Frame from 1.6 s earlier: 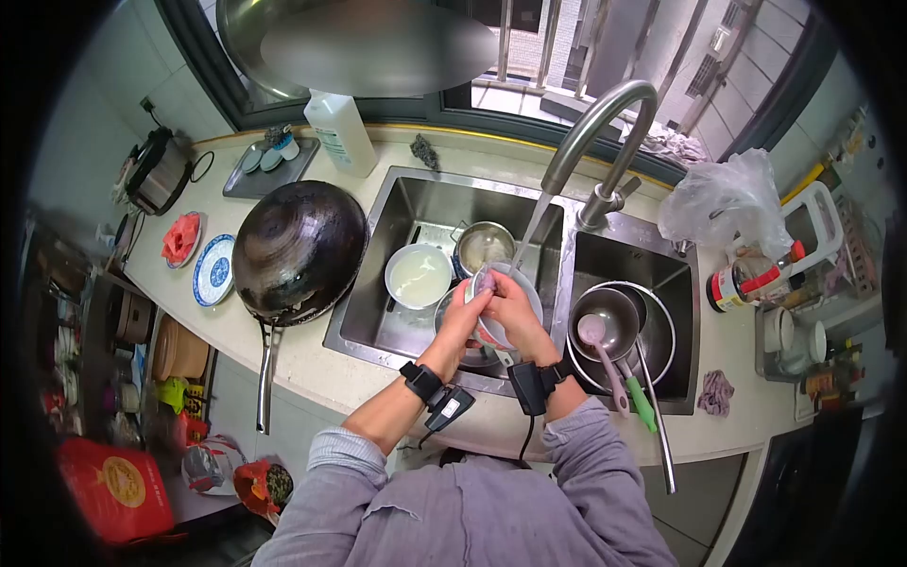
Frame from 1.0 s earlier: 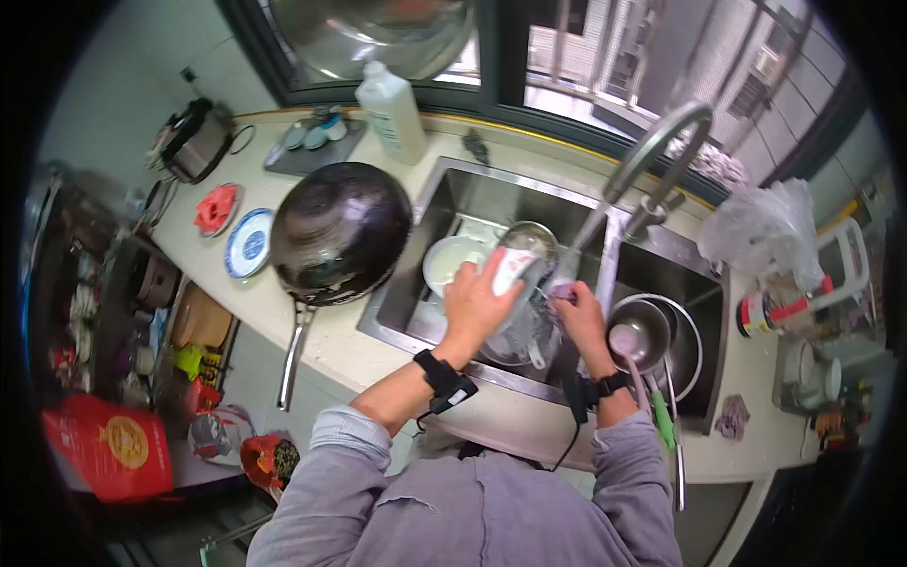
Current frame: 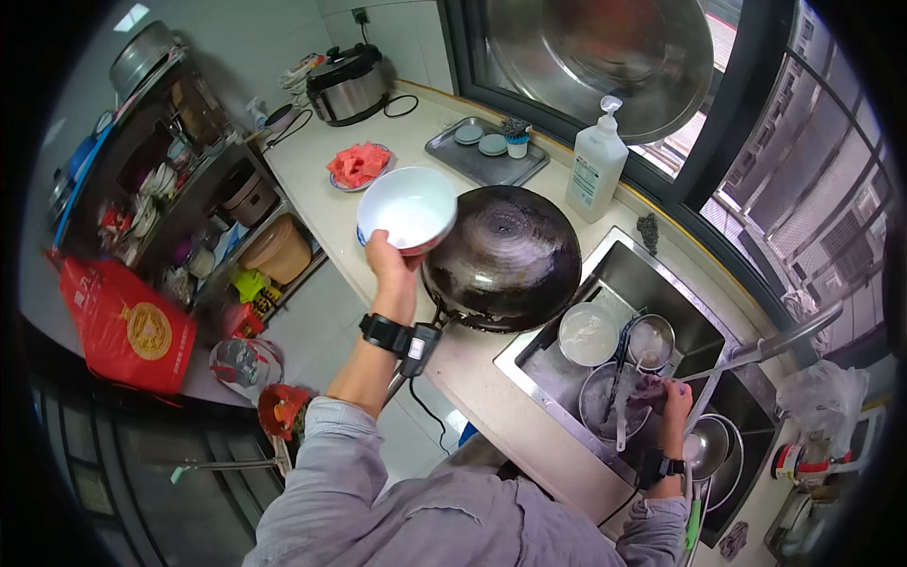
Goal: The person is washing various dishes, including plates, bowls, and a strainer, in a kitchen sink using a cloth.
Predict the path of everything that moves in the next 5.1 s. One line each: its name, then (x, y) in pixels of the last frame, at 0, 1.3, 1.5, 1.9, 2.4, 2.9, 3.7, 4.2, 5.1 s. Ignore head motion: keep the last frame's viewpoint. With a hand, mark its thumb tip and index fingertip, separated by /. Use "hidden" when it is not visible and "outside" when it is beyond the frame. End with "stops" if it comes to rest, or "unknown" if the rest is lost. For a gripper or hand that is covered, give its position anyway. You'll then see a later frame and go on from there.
white floral bowl: (407, 210) (431, 166) (443, 171) stops
white floral bowl: (588, 333) (588, 333) (588, 333) (588, 333) (580, 329) (636, 313) (653, 405) (653, 404) (663, 378)
purple dishcloth: (648, 390) (647, 397) (648, 396) (653, 398) (664, 432) (667, 427) (658, 381) (651, 391) (659, 382)
left hand: (387, 225)/(401, 219) (415, 176)/(420, 174) (416, 158)/(415, 156) (600, 321)/(596, 312) (568, 342)/(568, 340) (613, 313)/(631, 291) (627, 410)/(638, 375) (631, 407)/(647, 374) (651, 405)/(661, 379)
right hand: (670, 381)/(671, 383) (671, 388)/(668, 392) (668, 385)/(665, 389) (669, 392)/(669, 392) (676, 426)/(674, 426) (681, 420)/(678, 420) (663, 386)/(667, 373) (641, 399)/(646, 387) (673, 402)/(677, 393)

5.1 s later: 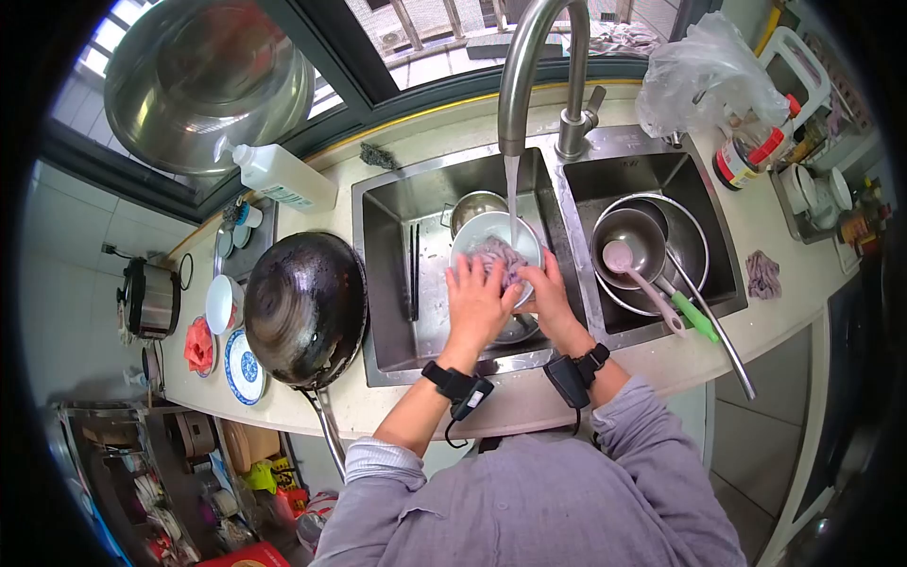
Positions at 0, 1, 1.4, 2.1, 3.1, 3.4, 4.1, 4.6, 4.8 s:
white floral bowl: (496, 257) (499, 279) (483, 270) (475, 273) (504, 247) (500, 253) (452, 264) (227, 349) (232, 372)
purple dishcloth: (497, 262) (499, 283) (473, 280) (499, 269) (534, 297) (530, 311) (546, 292) (508, 256) (517, 274)
left hand: (513, 287)/(498, 258) (481, 299)/(464, 271) (473, 276)/(440, 251) (480, 305)/(489, 297) (493, 285)/(481, 254) (485, 285)/(459, 246) (452, 301)/(414, 258) (221, 381)/(220, 371) (229, 394)/(233, 386)
right hand: (524, 268)/(531, 247) (527, 290)/(524, 274) (477, 308)/(473, 299) (508, 299)/(502, 291) (539, 261)/(534, 245) (533, 275)/(530, 265) (546, 274)/(544, 260) (506, 239)/(499, 229) (516, 249)/(511, 239)

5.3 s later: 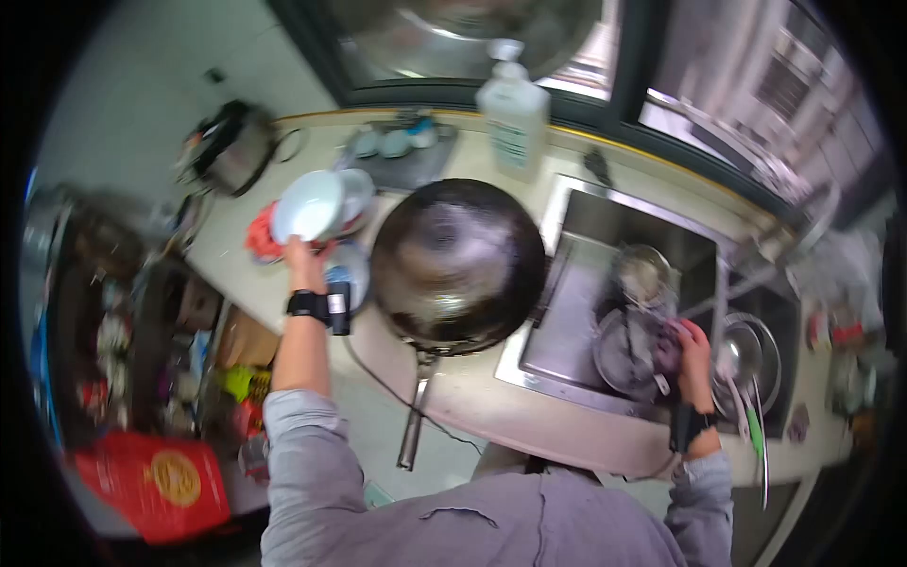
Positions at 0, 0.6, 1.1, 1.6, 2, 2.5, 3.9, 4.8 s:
white floral bowl: (310, 207) (335, 196) stops
purple dishcloth: (670, 349) (674, 350) (676, 355) (677, 377) (703, 337) (720, 333) (744, 356) (744, 356)
black chopsticks: (629, 330) (629, 330) (629, 330) (611, 320) (649, 327) hidden (671, 329) (665, 340)
left hand: (301, 237)/(307, 225) (321, 214)/(324, 210) (635, 315)/(630, 306) (624, 334)/(624, 335) (645, 328)/(638, 321) (610, 313)/(606, 313) (668, 340)/(669, 328) (674, 310)/(674, 321)
right hand: (681, 332)/(681, 320) (669, 347)/(671, 336) (658, 367)/(661, 354) (648, 385)/(650, 363) (664, 339)/(666, 329) (690, 324)/(693, 323) (673, 321)/(667, 315) (686, 322)/(669, 314)

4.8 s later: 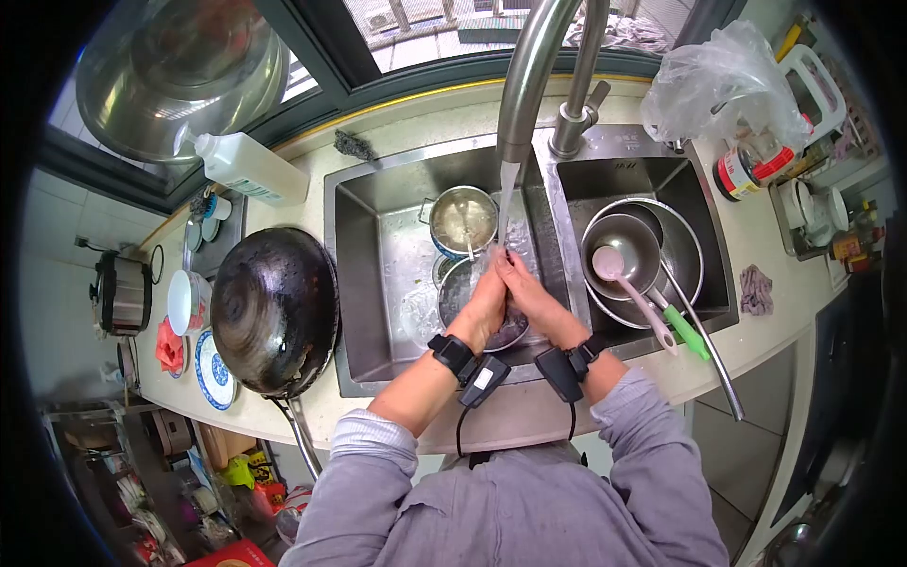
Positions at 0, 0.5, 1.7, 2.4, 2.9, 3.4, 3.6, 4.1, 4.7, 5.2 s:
purple dishcloth: (507, 326) (507, 326) (490, 271) (501, 310) stops
black chopsticks: (503, 283) (482, 266) (458, 319) (486, 270) (547, 215) (468, 274) (446, 296) (486, 297) (482, 299) (443, 323)
left hand: (494, 248)/(513, 254) (463, 297)/(460, 280) (439, 358)/(427, 375) (438, 288)/(448, 303) (513, 247)/(513, 245) (446, 307)/(429, 297) (426, 329)/(414, 319) (463, 329)/(464, 337) (470, 329)/(468, 337) (393, 371)/(386, 367)
right hand: (505, 258)/(493, 253) (518, 225)/(511, 237) (490, 265)/(495, 256) (522, 218)/(514, 218) (571, 173)/(564, 173) (508, 235)/(498, 240) (492, 244)/(482, 254) (505, 238)/(505, 247) (501, 238)/(504, 247) (493, 247)/(493, 253)

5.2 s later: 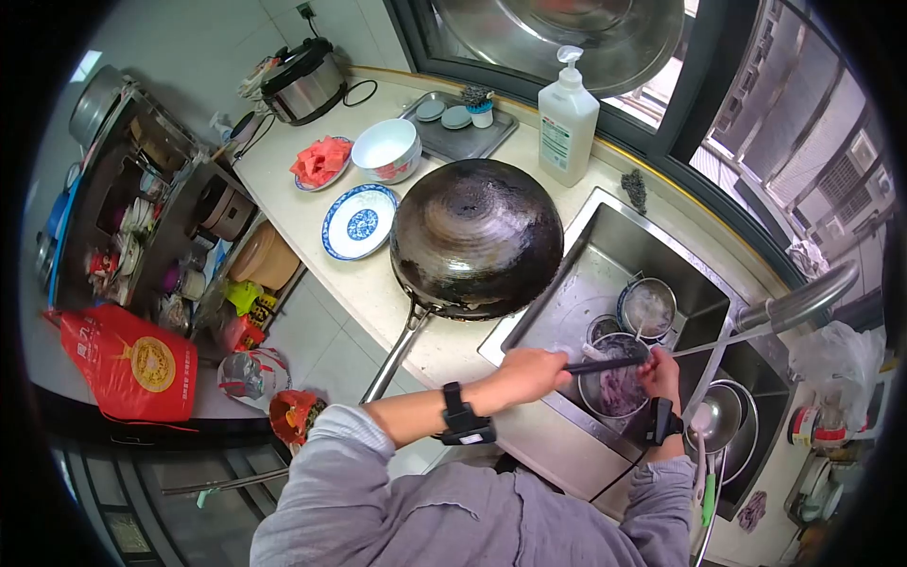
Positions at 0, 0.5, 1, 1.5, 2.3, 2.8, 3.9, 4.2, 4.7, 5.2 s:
purple dishcloth: (619, 388) (602, 389) (634, 397) (625, 400) (635, 370) (640, 380) (653, 376) (659, 369) (662, 359) (659, 367)
black chopsticks: (598, 366) (344, 222) (376, 182) (477, 140) (459, 145) stops
white rice paddle: (601, 357) (601, 357) (601, 357) (601, 357) (601, 357) (630, 346) (646, 360) (628, 351) (650, 370) (651, 371)
left hand: (569, 373)/(558, 365) (340, 255)/(342, 263) (368, 205)/(369, 209) (448, 143)/(446, 137) (470, 111)/(478, 97) (615, 369)/(627, 366) (627, 370)/(633, 368) (629, 365)/(630, 364) (642, 381)/(643, 379) (642, 382)/(643, 378)
right hand: (658, 345)/(656, 348) (608, 395)/(615, 383) (639, 394)/(647, 393) (633, 398)/(642, 399) (636, 380)/(653, 371) (644, 383)/(651, 381) (670, 356)/(664, 351) (661, 365)/(659, 360) (660, 360)/(666, 352) (665, 366)/(661, 368)

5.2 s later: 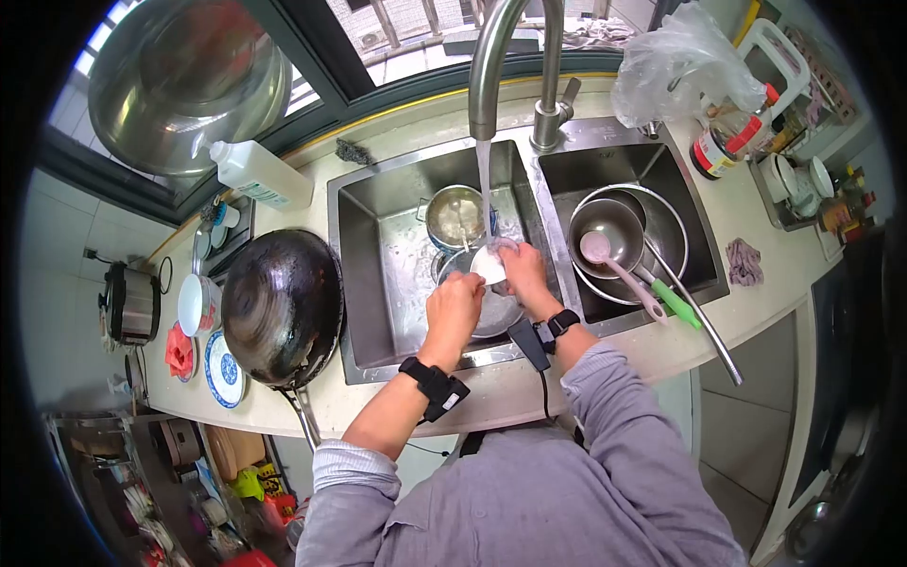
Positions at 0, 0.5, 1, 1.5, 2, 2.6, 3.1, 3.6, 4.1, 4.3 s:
purple dishcloth: (502, 255) (469, 256) (489, 247) (527, 262) (502, 241) (511, 267) (489, 263) (503, 256) (493, 265) (498, 269)
white rice paddle: (483, 271) (465, 299) (485, 270) (494, 245) (499, 272) (488, 287) (488, 293) (478, 287) (215, 301) (184, 332)
left hand: (481, 289)/(480, 284) (475, 278)/(481, 279) (489, 263)/(489, 250) (492, 239)/(498, 230) (504, 267)/(508, 258) (488, 286)/(491, 272) (490, 300)/(492, 286) (465, 311)/(467, 288) (230, 333)/(216, 319) (195, 336)/(188, 331)
right hand: (505, 249)/(508, 252) (476, 264)/(479, 246) (507, 259)/(501, 256) (532, 247)/(525, 245) (493, 247)/(501, 226) (499, 256)/(498, 247) (493, 270)/(489, 259) (508, 255)/(507, 250) (499, 261)/(497, 259) (505, 261)/(504, 263)

